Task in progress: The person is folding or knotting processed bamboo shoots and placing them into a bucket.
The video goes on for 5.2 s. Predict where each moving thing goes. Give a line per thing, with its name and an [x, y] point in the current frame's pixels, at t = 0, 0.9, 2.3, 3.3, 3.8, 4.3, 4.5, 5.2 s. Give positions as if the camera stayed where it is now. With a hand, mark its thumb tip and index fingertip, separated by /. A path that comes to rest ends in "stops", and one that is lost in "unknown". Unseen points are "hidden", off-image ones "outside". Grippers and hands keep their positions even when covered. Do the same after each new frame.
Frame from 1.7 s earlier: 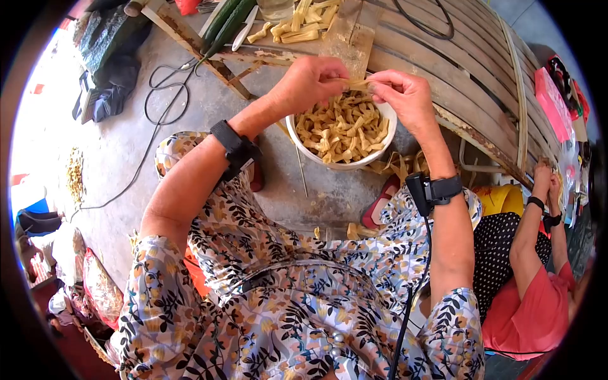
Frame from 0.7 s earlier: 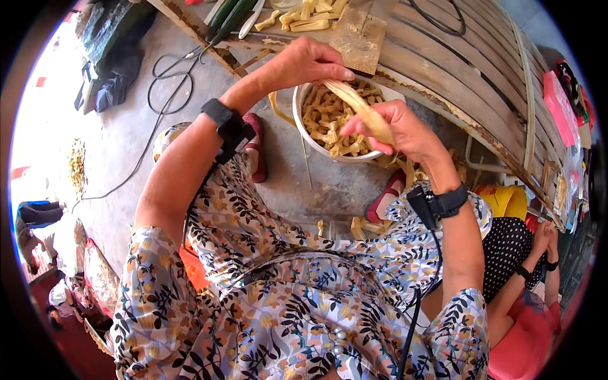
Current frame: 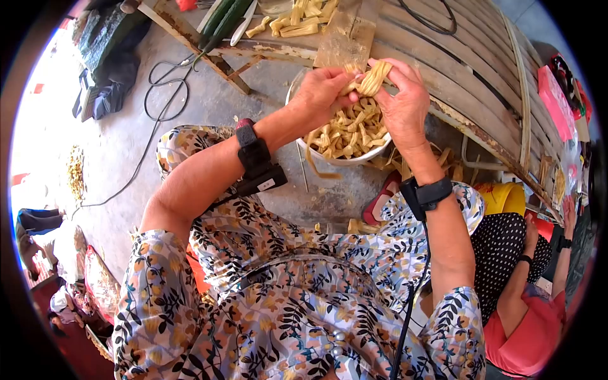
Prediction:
long pale yellow bamboo shoot strip: [366, 84] [373, 77] [359, 65] [355, 11] [286, 42] [359, 70] [356, 71] [355, 130]
left hand: [353, 72]/[360, 80] [360, 74]/[364, 91] [338, 63]/[339, 80] [336, 8]/[335, 17] [325, 12]/[324, 18] [360, 77]/[365, 75] [343, 78]/[349, 82] [331, 116]/[340, 113]
right hand: [365, 78]/[376, 62] [408, 65]/[405, 61] [388, 50]/[379, 54] [381, 14]/[379, 12] [385, 29]/[385, 29] [381, 65]/[379, 57] [388, 69]/[385, 60] [367, 146]/[359, 148]

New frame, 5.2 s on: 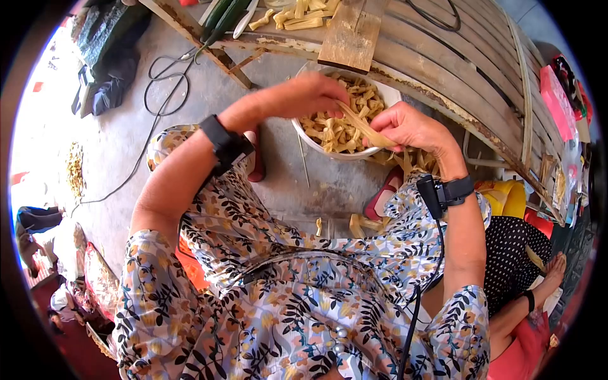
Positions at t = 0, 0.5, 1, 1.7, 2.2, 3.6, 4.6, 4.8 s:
long pale yellow bamboo shoot strip: [361, 123] [363, 96] [360, 95] [366, 71] [364, 73] [362, 72] [324, 90] [330, 96]
left hand: [336, 108]/[346, 106] [341, 72]/[351, 77] [363, 93]/[363, 115] [362, 61]/[360, 70] [361, 63]/[359, 66] [347, 71]/[348, 90] [374, 59]/[377, 68] [378, 54]/[383, 61]
right hand: [373, 140]/[365, 142] [353, 143]/[333, 121] [357, 110]/[348, 85] [359, 74]/[361, 78] [373, 72]/[372, 65] [390, 59]/[379, 65] [374, 45]/[367, 47] [385, 36]/[376, 39]

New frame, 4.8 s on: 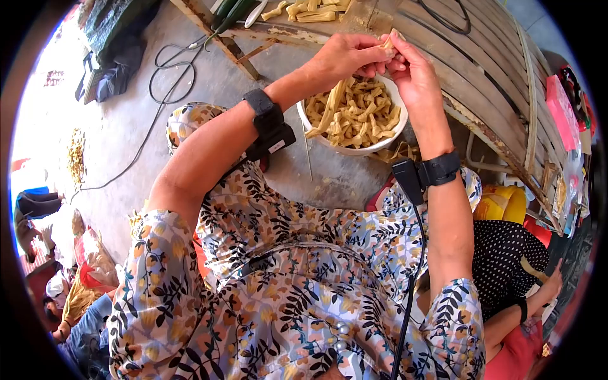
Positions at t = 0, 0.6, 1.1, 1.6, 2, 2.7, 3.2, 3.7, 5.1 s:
long pale yellow bamboo shoot strip: [339, 90] [372, 53] outside outside [336, 9] [344, 77] [375, 77] [382, 72] [383, 69]
left hand: [389, 53]/[393, 59] [371, 60]/[376, 66] outside outside/[344, 0] [337, 1]/[350, 16] [375, 92]/[377, 81] [368, 77]/[374, 92] [369, 69]/[373, 76] [388, 75]/[393, 85]
right hand: [396, 35]/[387, 38] [398, 42]/[398, 45] [407, 6]/[403, 10] [403, 5]/[400, 9] [409, 33]/[402, 37] [378, 85]/[375, 89] [378, 73]/[365, 69] [383, 76]/[390, 63] [397, 58]/[393, 64]

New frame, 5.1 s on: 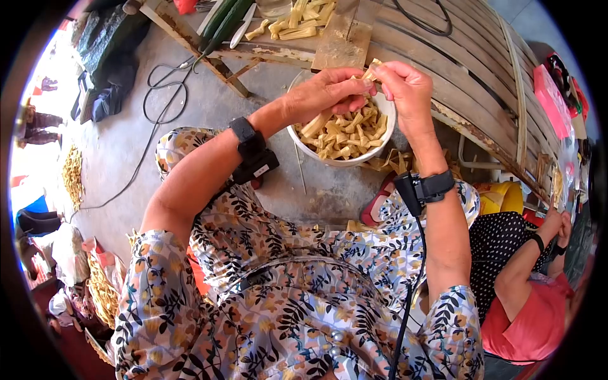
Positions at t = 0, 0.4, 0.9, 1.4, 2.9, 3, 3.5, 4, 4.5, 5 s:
long pale yellow bamboo shoot strip: [363, 81] [370, 71] [370, 82] [364, 88] [344, 62] [349, 40] [353, 14] [327, 19] [297, 6] hidden
knotted bamboo shoot piece: hidden hidden hidden hidden hidden hidden hidden [386, 32] [362, 95] hidden
left hand: [368, 86]/[374, 96] [365, 77]/[373, 92] [355, 91]/[356, 107] [351, 91]/[351, 106] [326, 59]/[329, 67] [329, 33]/[332, 39] [336, 9]/[336, 12] [324, 17]/[324, 21] outside/[301, 5] [307, 41]/[309, 42]
right hand: [376, 68]/[373, 74] [396, 58]/[393, 63] [406, 61]/[402, 64] [369, 81]/[365, 76] [371, 58]/[367, 59] [378, 41]/[373, 42] [382, 15]/[377, 20] [383, 27]/[381, 33] [363, 80]/[357, 97] [358, 111]/[359, 116]

